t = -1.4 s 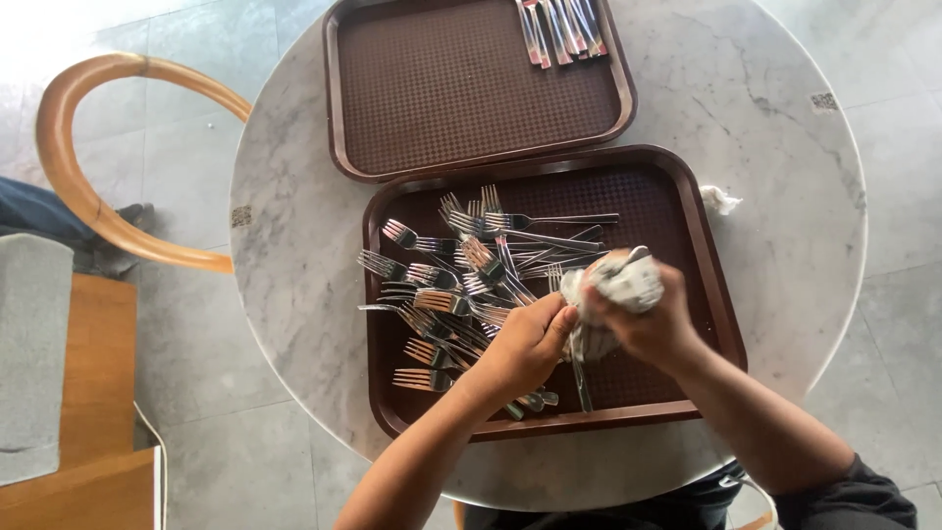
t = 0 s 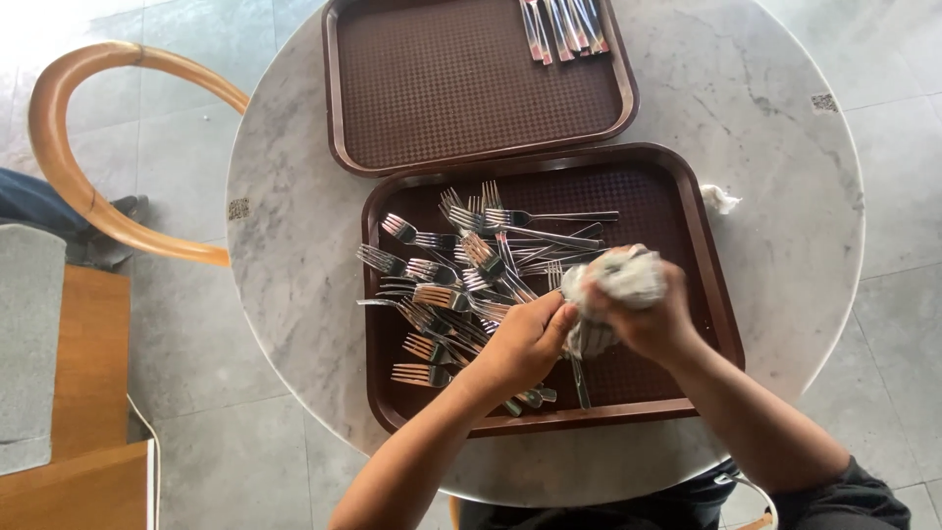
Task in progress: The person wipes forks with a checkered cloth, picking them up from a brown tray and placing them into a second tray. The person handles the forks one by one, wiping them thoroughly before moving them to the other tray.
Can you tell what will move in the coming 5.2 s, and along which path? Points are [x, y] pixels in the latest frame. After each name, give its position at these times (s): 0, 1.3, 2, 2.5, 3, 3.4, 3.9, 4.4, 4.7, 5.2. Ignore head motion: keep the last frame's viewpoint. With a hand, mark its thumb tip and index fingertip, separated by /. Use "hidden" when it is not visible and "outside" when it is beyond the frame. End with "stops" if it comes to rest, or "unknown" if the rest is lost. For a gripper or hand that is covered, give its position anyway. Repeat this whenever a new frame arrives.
white checkered cloth: [612, 289] [597, 251] [627, 285] stops
silver fork: [575, 296] [577, 321] [557, 11] [553, 13] [540, 16] [529, 15] hidden hidden hidden hidden
silver fork: [525, 231] [525, 231] [525, 231] [525, 231] [525, 231] [525, 231] [525, 231] [513, 212] [549, 185] [592, 216]
left hand: [571, 307]/[565, 328] [552, 322]/[554, 330] [306, 222]/[318, 235] [311, 220]/[319, 237] [312, 219]/[321, 235] [314, 217]/[323, 235] [312, 214]/[322, 229] [295, 207]/[308, 218] [328, 184]/[347, 194] [552, 261]/[549, 266]
right hand: [585, 281]/[592, 286] [604, 313]/[605, 320] [567, 62]/[560, 40] [537, 54]/[559, 40] [542, 16]/[544, 21] [525, 23]/[535, 19] [475, 102]/[482, 89] [511, 232]/[504, 214] [537, 213]/[533, 202] [560, 262]/[566, 231]

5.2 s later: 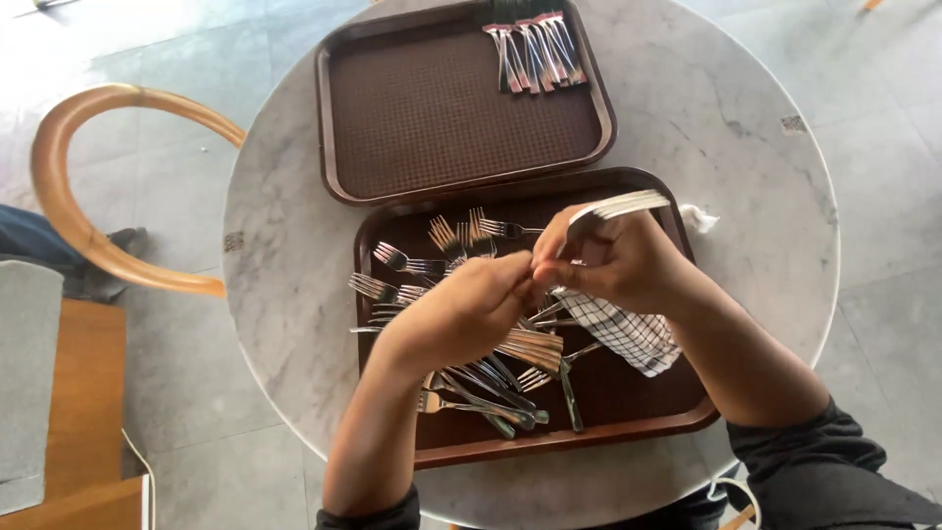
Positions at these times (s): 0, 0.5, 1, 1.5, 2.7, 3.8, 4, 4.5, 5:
white checkered cloth: [624, 327] [625, 312] [580, 206] [592, 158] [590, 173] [570, 202] [577, 208] [606, 242] [627, 239]
silver fork: [571, 238] [401, 168] [514, 177] [526, 178] [549, 219] [552, 226] [550, 245] [564, 273] [569, 275]
left hand: [530, 284]/[528, 288] [384, 214]/[401, 231] [505, 209]/[503, 240] [508, 204]/[521, 237] [542, 228]/[539, 271] [548, 244]/[550, 276] [555, 265]/[556, 285] [556, 279]/[543, 320] [559, 288]/[550, 322]
right hand: [535, 285]/[542, 256] [570, 313]/[586, 249] [591, 187]/[619, 132] [611, 134]/[584, 134] [551, 182]/[561, 170] [556, 240]/[567, 225] [570, 238]/[578, 234] [576, 249]/[588, 255] [584, 236]/[586, 239]

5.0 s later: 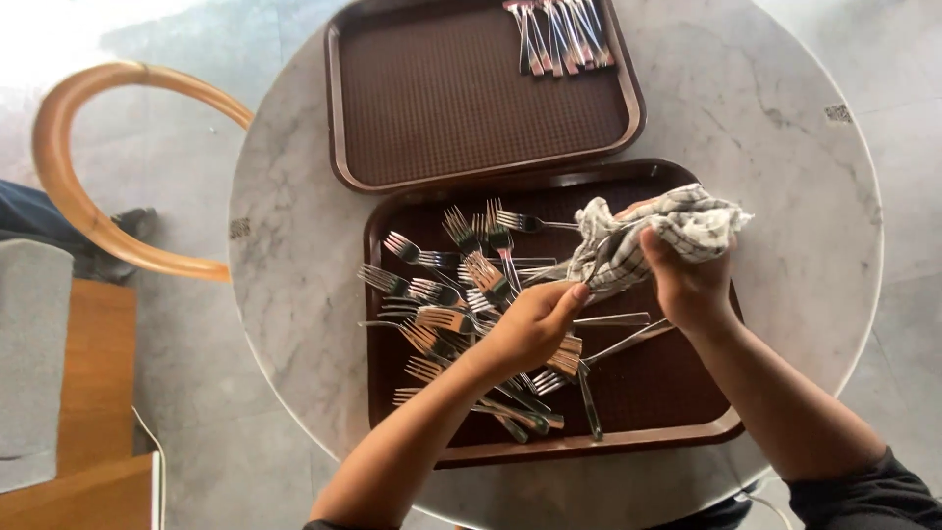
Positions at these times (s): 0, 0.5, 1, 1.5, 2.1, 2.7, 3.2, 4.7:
white checkered cloth: [653, 236] [658, 234] [658, 235] [654, 252] [606, 281] [655, 275] [666, 271] [667, 271]
silver fork: [592, 274] [592, 280] [594, 282] [579, 266] [584, 313] [601, 313] stops
left hand: [582, 289]/[572, 324] [582, 292]/[570, 327] [583, 295]/[570, 330] [571, 280]/[568, 324] [579, 320]/[573, 358] [590, 333]/[577, 373] stops
right hand: [614, 235]/[615, 238] [610, 232]/[626, 252] [613, 245]/[629, 238] [693, 234]/[651, 186] [597, 322]/[607, 319] [615, 289]/[631, 281] [617, 292]/[629, 289] [617, 292]/[646, 277]

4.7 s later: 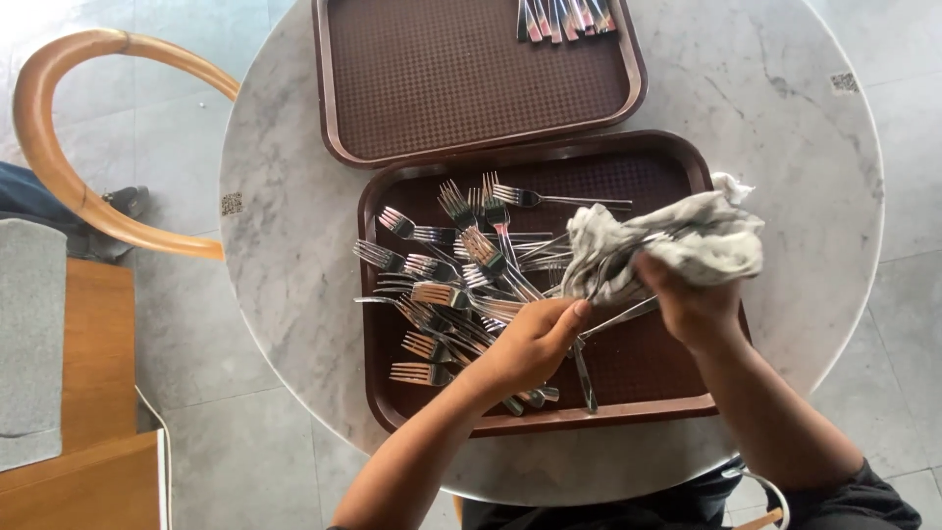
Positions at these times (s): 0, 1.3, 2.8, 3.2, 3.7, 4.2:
white checkered cloth: [662, 243] [641, 247] [643, 245] [640, 250] [638, 251] [632, 254]
right hand: [612, 264]/[641, 250] [598, 263]/[615, 265] [602, 257]/[624, 248] [595, 265]/[625, 260] stops

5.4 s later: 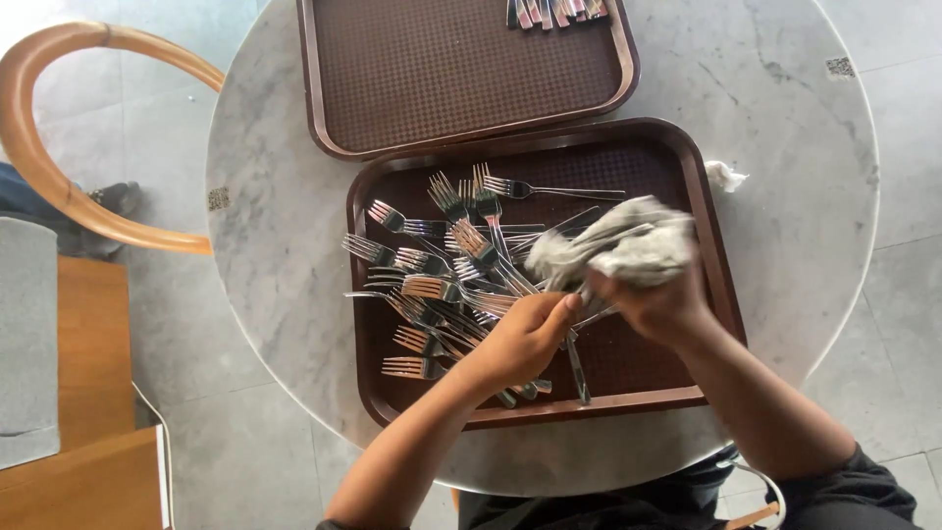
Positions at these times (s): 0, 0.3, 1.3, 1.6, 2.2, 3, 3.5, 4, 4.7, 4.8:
white checkered cloth: [615, 247] [621, 246] [624, 246] [629, 248] [636, 244] [625, 253] [646, 235] [660, 237] [691, 222] [722, 204]
silver fork: [580, 286] [584, 287] [585, 288] [584, 287] [587, 288] [584, 288] [552, 269] [580, 287] [581, 271] [570, 266]
left hand: [573, 298]/[565, 335] [572, 298]/[565, 338] [576, 299]/[564, 339] [577, 300]/[561, 339] [571, 302]/[564, 338] [574, 300]/[568, 338] [549, 281]/[555, 289] [573, 300]/[566, 308] [547, 281]/[561, 299] [537, 277]/[553, 296]
right hand: [571, 266]/[597, 260] [587, 270]/[609, 256] [598, 263]/[640, 207] [602, 259]/[647, 196] [614, 255]/[650, 198] [601, 260]/[642, 204] [699, 234]/[643, 201] [627, 239]/[641, 200] [748, 184]/[722, 161] [777, 181]/[745, 155]

